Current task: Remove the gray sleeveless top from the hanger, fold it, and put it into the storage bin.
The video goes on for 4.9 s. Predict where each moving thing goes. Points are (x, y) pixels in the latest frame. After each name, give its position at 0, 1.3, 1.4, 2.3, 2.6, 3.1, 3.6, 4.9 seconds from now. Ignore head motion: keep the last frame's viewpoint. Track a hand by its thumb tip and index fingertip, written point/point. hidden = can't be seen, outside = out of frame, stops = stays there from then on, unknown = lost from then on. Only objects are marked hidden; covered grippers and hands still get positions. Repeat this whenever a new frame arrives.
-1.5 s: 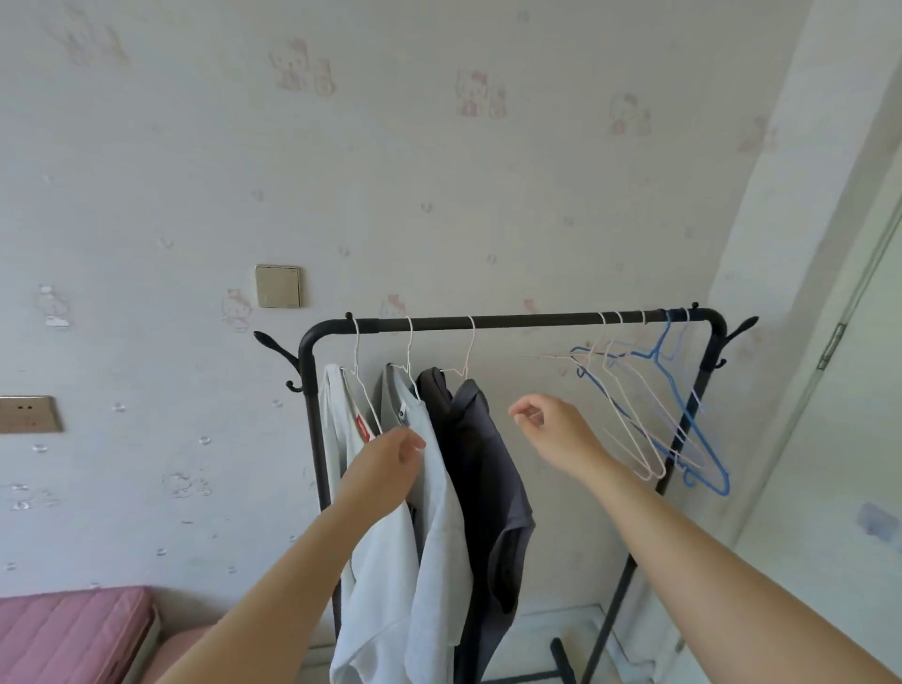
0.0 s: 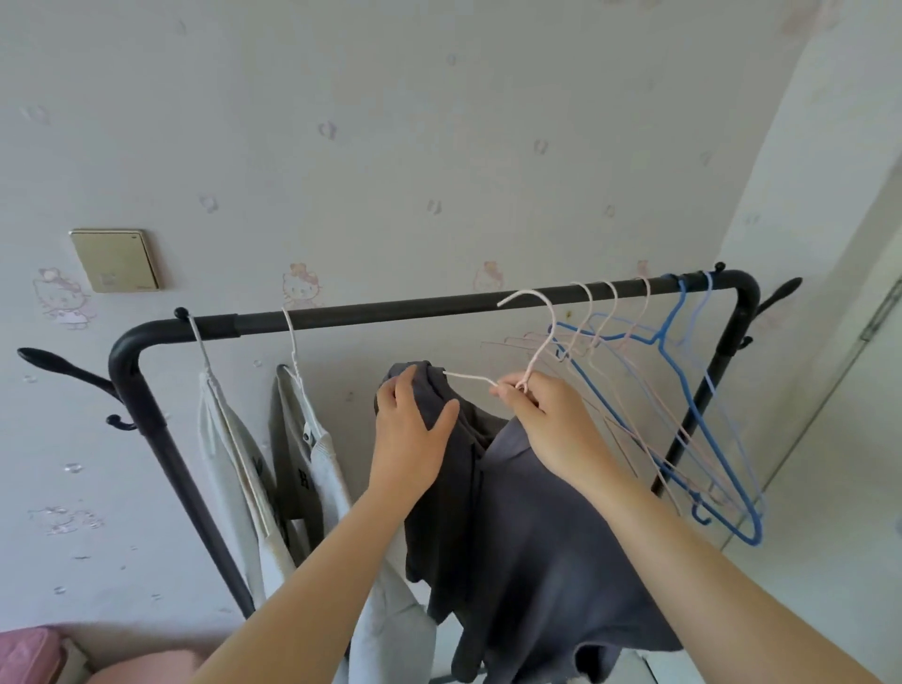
dark gray sleeveless hooded top: (528, 543) (491, 577) (483, 576) (417, 593) (425, 625) outside outside hidden
pale pink wire hanger: (516, 388) (546, 429) (525, 431) (534, 411) (519, 428) (519, 428) (519, 428) hidden
left hand: (451, 399)/(414, 362) (381, 432)/(395, 459) (381, 432)/(394, 460) (398, 439)/(390, 471) (426, 452)/(418, 480) (510, 636)/(478, 650) unknown
right hand: (504, 384)/(493, 383) (590, 437)/(576, 456) (572, 432)/(555, 447) (518, 359)/(515, 368) (543, 410)/(541, 374) outside outside unknown

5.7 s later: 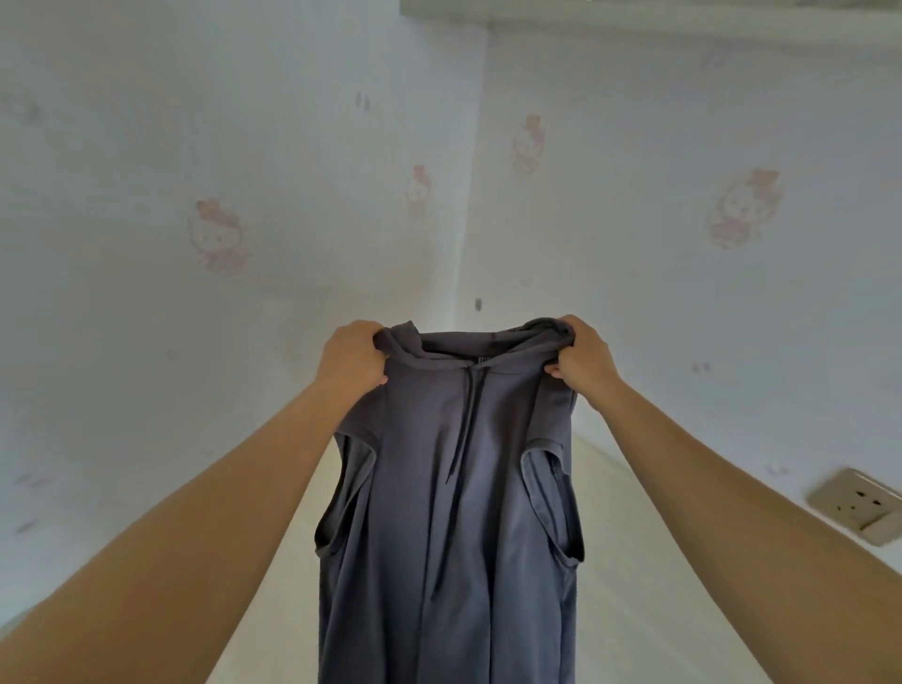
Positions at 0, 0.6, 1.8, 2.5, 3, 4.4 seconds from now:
dark gray sleeveless hooded top: (454, 529) (457, 483) (448, 593) (463, 617) (459, 620) outside
left hand: (377, 371)/(381, 355) (414, 436)/(410, 416) outside outside outside outside
right hand: (565, 359)/(547, 334) (501, 412)/(494, 407) outside outside outside outside

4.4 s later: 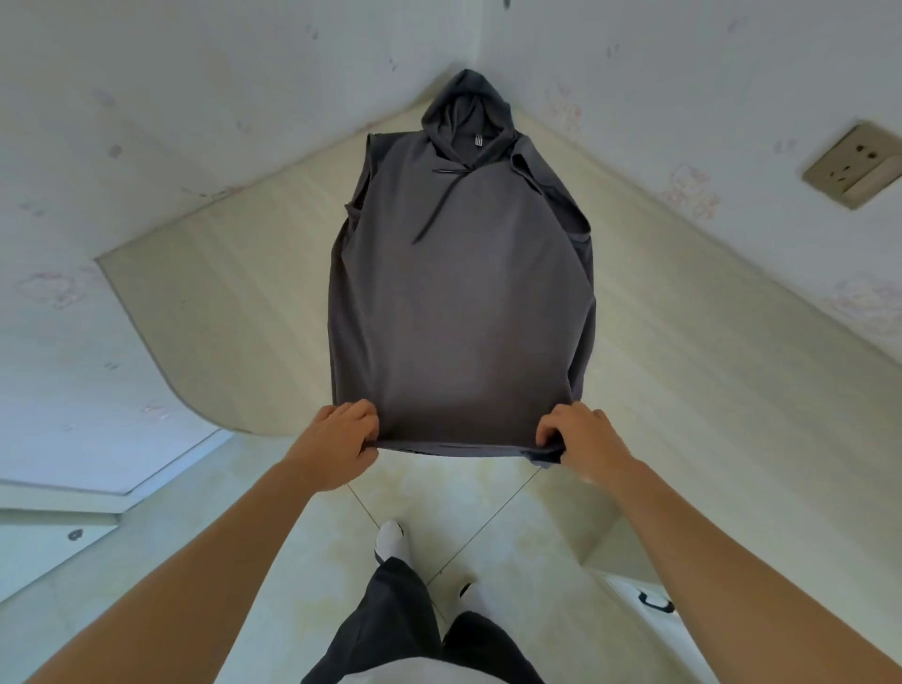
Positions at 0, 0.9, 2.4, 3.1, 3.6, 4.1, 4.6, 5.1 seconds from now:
dark gray sleeveless hooded top: (459, 282) (460, 287) (476, 203) (479, 185) (475, 141) (477, 204) (473, 191) (469, 199)
left hand: (381, 443)/(372, 442) (418, 330)/(410, 276) (433, 149)/(408, 137) (436, 88)/(435, 94) (413, 65)/(421, 58) (431, 110)/(438, 92) (422, 85)/(424, 87) (454, 153)/(451, 138)
right hand: (559, 451)/(540, 442) (502, 319)/(503, 287) (498, 146)/(505, 132) (499, 85)/(503, 79) (543, 73)/(536, 56) (523, 114)/(516, 104) (519, 94)/(520, 95) (479, 144)/(472, 132)

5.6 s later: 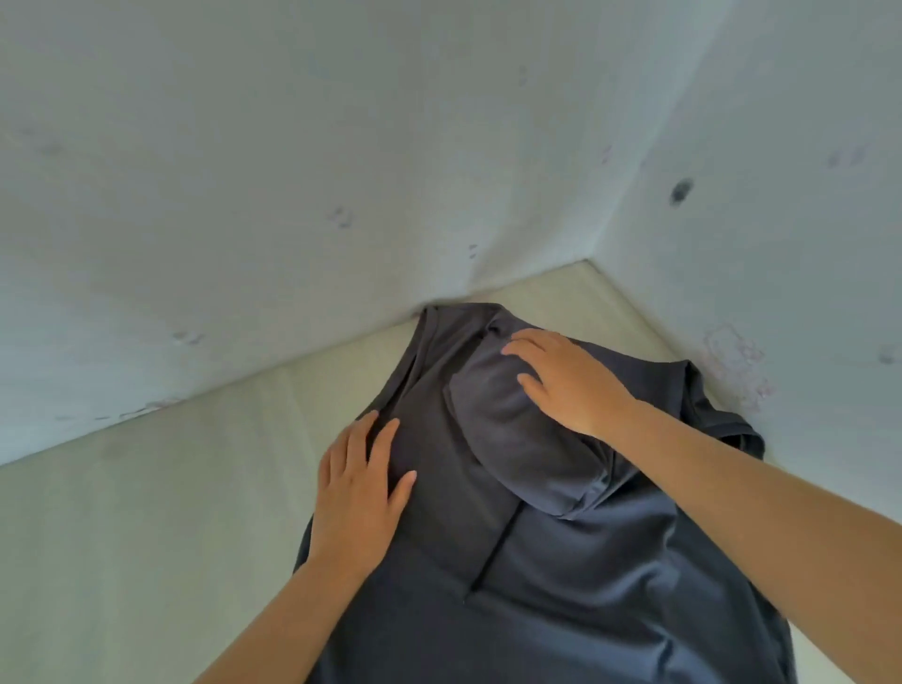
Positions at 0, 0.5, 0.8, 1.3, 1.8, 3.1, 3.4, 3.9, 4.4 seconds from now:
dark gray sleeveless hooded top: (536, 564) (500, 578) (543, 620) (582, 626) (577, 570) (596, 588) (530, 569) (542, 640) outside
left hand: (410, 470)/(389, 427) (342, 517)/(318, 520) (394, 561)/(388, 558) (506, 554)/(524, 549) (544, 518)/(548, 447) (696, 325)/(714, 323) (604, 359)/(617, 350) (537, 540)/(559, 516) outside
right hand: (521, 372)/(503, 345) (412, 381)/(380, 381) (464, 381)/(437, 379) (595, 421)/(581, 394) (593, 372)/(597, 365) (748, 548)/(755, 507) (572, 539)/(592, 475) (610, 652)/(614, 613) outside

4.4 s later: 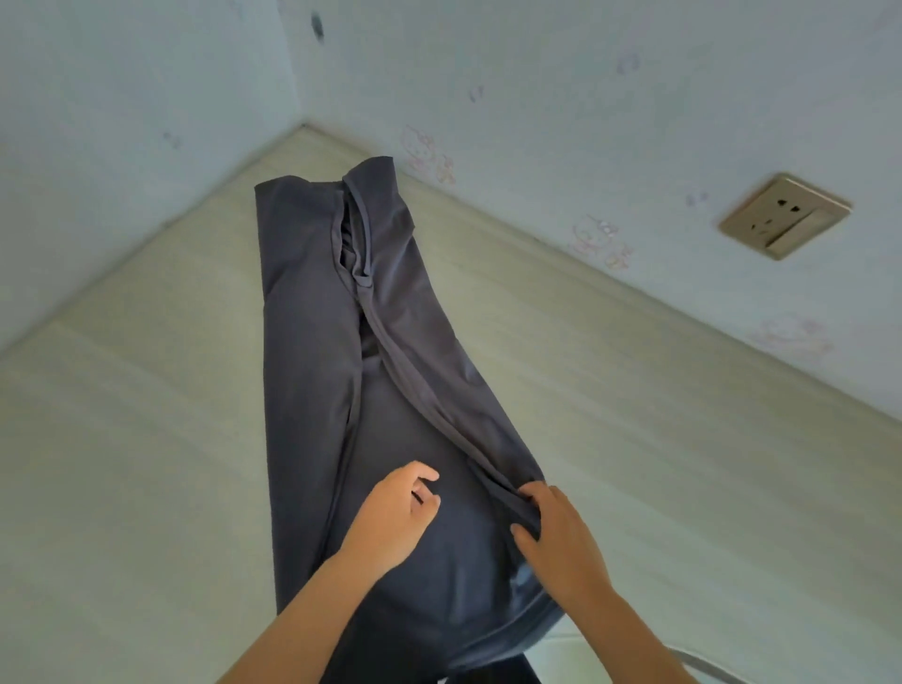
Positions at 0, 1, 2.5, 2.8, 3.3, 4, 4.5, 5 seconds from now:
dark gray sleeveless hooded top: (388, 423) (389, 471) (383, 472) (378, 470) (365, 475) (392, 473) (398, 475) (391, 505)
left hand: (437, 493)/(442, 474) (458, 636)/(456, 597) (393, 585)/(393, 585) (320, 656)/(293, 637) outside (395, 676)/(383, 658) outside/(356, 664) outside
right hand: (513, 522)/(513, 489) (502, 607)/(516, 606) (478, 605)/(479, 604) (384, 539)/(365, 537) (303, 527)/(301, 493) (415, 502)/(400, 475) outside/(389, 665) outside/(370, 682)

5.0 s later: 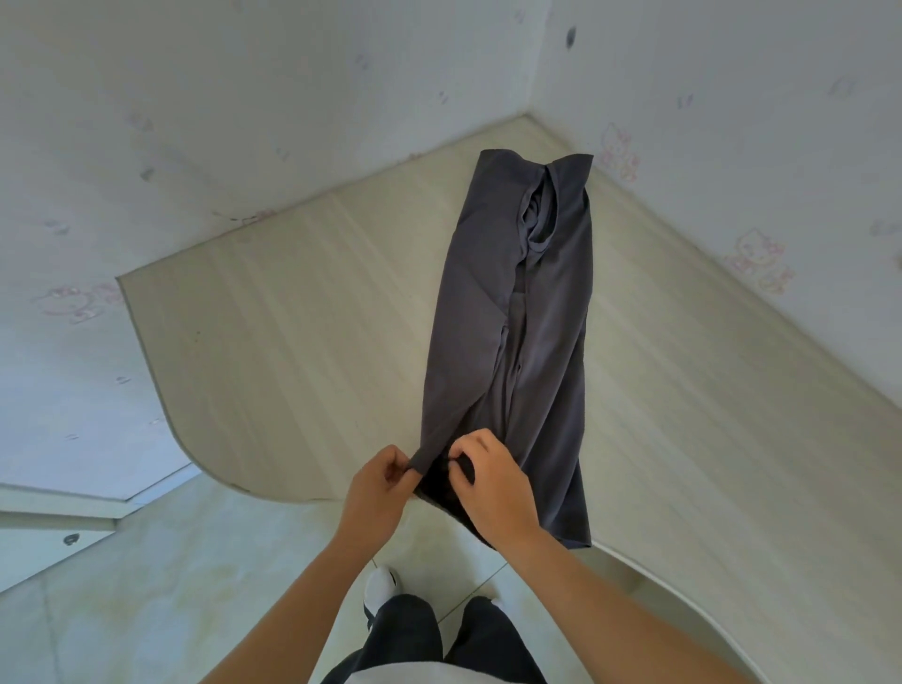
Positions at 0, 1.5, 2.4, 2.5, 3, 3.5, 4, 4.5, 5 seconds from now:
left hand: (412, 471)/(409, 480) (378, 491)/(388, 473) (379, 448)/(441, 417) (389, 441)/(446, 411) (400, 431)/(411, 449) (426, 379)/(417, 401) (382, 401)/(407, 360) (404, 411)/(446, 397) (449, 286)/(453, 306)
right hand: (450, 459)/(449, 456) (497, 494)/(483, 491) (550, 482)/(507, 422) (540, 489)/(498, 427) (524, 468)/(515, 478) (556, 412)/(554, 421) (574, 456)/(566, 399) (558, 461)/(519, 423) (564, 320)/(553, 322)

